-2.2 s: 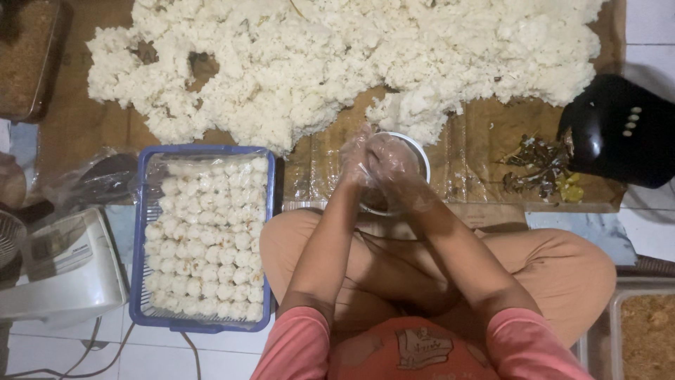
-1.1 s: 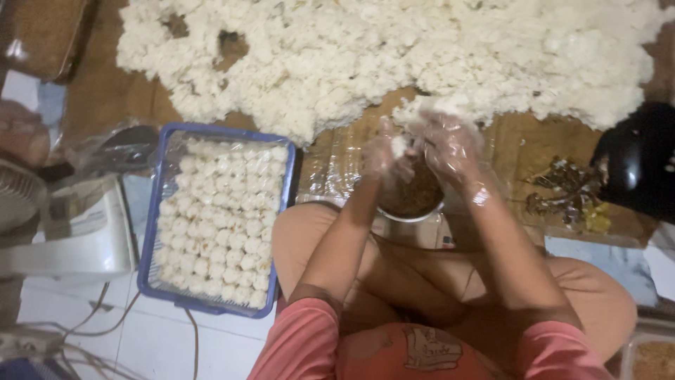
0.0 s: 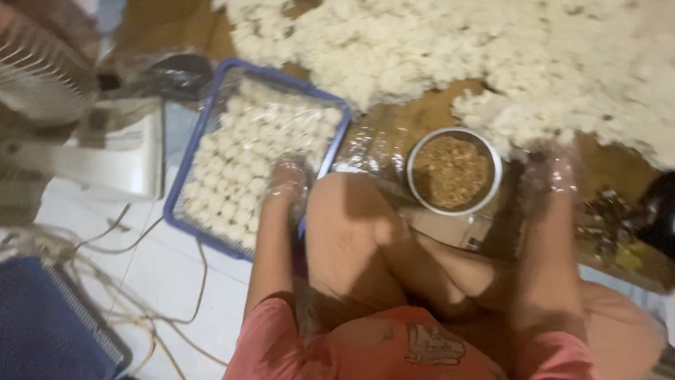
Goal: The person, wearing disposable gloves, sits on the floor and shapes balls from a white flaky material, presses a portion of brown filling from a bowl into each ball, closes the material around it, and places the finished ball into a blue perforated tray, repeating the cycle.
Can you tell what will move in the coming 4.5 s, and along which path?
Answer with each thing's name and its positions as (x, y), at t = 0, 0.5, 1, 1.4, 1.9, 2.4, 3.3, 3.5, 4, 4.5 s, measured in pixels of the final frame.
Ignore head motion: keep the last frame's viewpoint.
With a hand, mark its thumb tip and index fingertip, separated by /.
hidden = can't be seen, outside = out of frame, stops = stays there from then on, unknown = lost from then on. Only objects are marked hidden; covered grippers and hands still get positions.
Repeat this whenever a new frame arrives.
white rice ball: hidden hidden hidden hidden (450, 131) (461, 143) hidden hidden (460, 120) hidden
left hand: (306, 172)/(298, 164) (488, 120)/(486, 105) (458, 118)/(458, 113) (456, 114)/(457, 118) (451, 103)/(460, 115) (457, 123)/(464, 124) (451, 120)/(454, 134) (453, 120)/(454, 141) (462, 120)/(458, 110) (456, 118)/(453, 127)
right hand: (545, 128)/(546, 124) (537, 135)/(549, 126) (534, 134)/(535, 129) (485, 137)/(482, 132) (466, 143)/(468, 135) (476, 152)/(475, 147) (457, 147)/(455, 132) (455, 143)/(453, 128) (468, 122)/(468, 106) (472, 134)/(473, 122)

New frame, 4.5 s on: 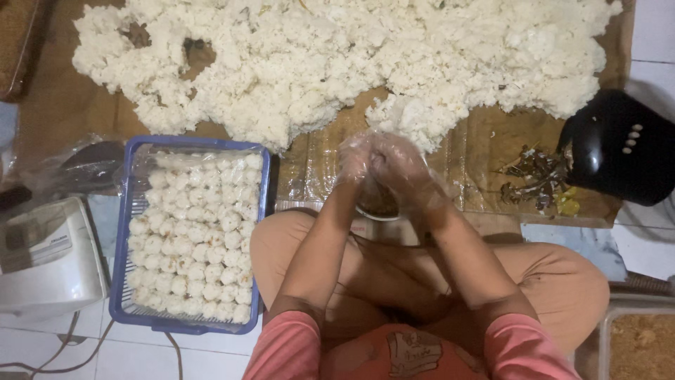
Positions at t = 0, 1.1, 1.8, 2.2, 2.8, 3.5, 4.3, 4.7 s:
left hand: (370, 128)/(373, 136) (345, 128)/(347, 115) (244, 189)/(241, 191) (379, 130)/(376, 123) (378, 141)/(375, 138) (343, 120)/(371, 126) (358, 128)/(366, 122) (337, 121)/(369, 119)
right hand: (377, 144)/(373, 134) (432, 142)/(447, 138) (439, 143)/(442, 132) (449, 140)/(457, 124) (428, 166)/(427, 158) (372, 152)/(372, 134) (384, 157)/(387, 158) (391, 137)/(385, 130)

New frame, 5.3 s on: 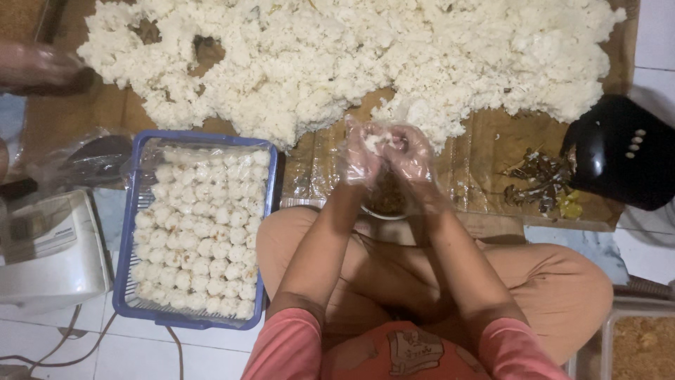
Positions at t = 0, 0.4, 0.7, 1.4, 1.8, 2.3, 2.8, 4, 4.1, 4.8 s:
white rice ball: (378, 141) hidden hidden hidden (384, 154) hidden hidden hidden hidden hidden
left hand: (348, 116)/(378, 123) (357, 118)/(376, 134) (353, 112)/(380, 138) (362, 117)/(372, 130) (382, 130)/(381, 138) (269, 144)/(265, 136) (241, 195)/(231, 198) (373, 131)/(368, 123) (370, 130)/(363, 124) (369, 125)/(389, 134)
right hand: (385, 145)/(387, 134) (373, 151)/(368, 137) (366, 160)/(363, 138) (377, 139)/(373, 129) (396, 149)/(393, 144) (428, 135)/(437, 131) (459, 135)/(463, 128) (435, 116)/(440, 114) (424, 106)/(426, 99) (374, 156)/(372, 134)

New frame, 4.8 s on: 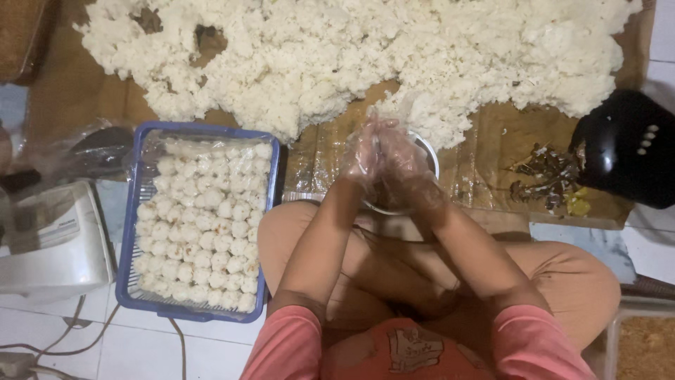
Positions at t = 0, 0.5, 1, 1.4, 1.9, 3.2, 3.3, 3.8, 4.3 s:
left hand: (374, 117)/(394, 126) (371, 116)/(371, 115) (367, 120)/(369, 120) (369, 118)/(378, 116) (381, 122)/(390, 122) (375, 112)/(391, 118) (370, 112)/(382, 122) (380, 127)/(382, 132) (273, 116)/(280, 116)
right hand: (379, 148)/(377, 125) (368, 187)/(378, 180) (378, 184)/(390, 179) (374, 175)/(382, 175) (393, 135)/(391, 132) (394, 123)/(390, 114) (379, 135)/(378, 117) (427, 106)/(429, 101) (464, 109)/(475, 109)

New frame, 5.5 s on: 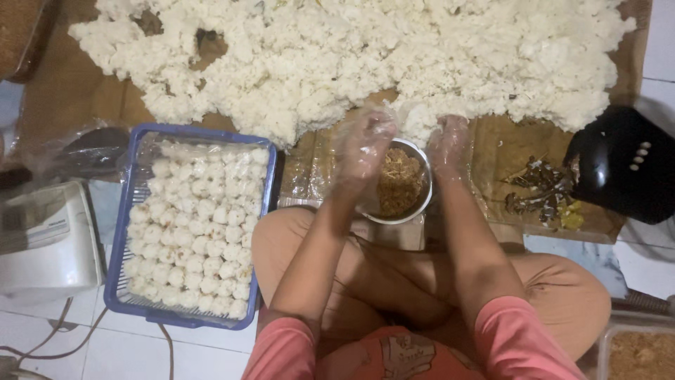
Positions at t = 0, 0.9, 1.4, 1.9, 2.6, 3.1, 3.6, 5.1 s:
white rice ball: hidden hidden (380, 140) (381, 147) (363, 137) (383, 146) hidden (376, 133)
left hand: (393, 123)/(386, 113) (366, 122)/(390, 132) (373, 120)/(377, 119) (374, 129)/(385, 127) (366, 134)/(362, 130) (374, 135)/(383, 130) (379, 135)/(383, 124) (376, 129)/(377, 133)
right hand: (437, 130)/(438, 120) (365, 167)/(362, 146) (420, 122)/(432, 108) (393, 136)/(388, 130) (357, 200)/(361, 198) (396, 155)/(395, 149) (390, 141)/(381, 135) (384, 136)/(378, 126)

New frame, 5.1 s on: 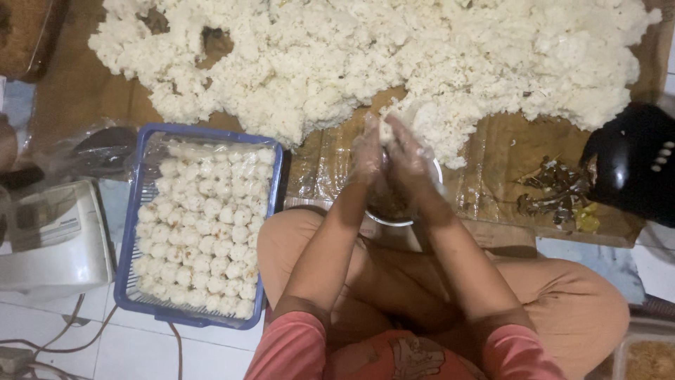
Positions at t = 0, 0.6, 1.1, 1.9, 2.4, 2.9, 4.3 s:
left hand: (384, 127)/(385, 131) (376, 120)/(386, 142) (387, 130)/(386, 134) (178, 163)/(181, 163) (238, 141)/(226, 132) (389, 136)/(384, 128) (380, 136)/(387, 129)
right hand: (393, 135)/(387, 124) (407, 139)/(405, 131) (391, 153)/(379, 147) (460, 144)/(477, 140) (453, 149)/(459, 140) (461, 155)/(460, 152) (398, 161)/(393, 158)

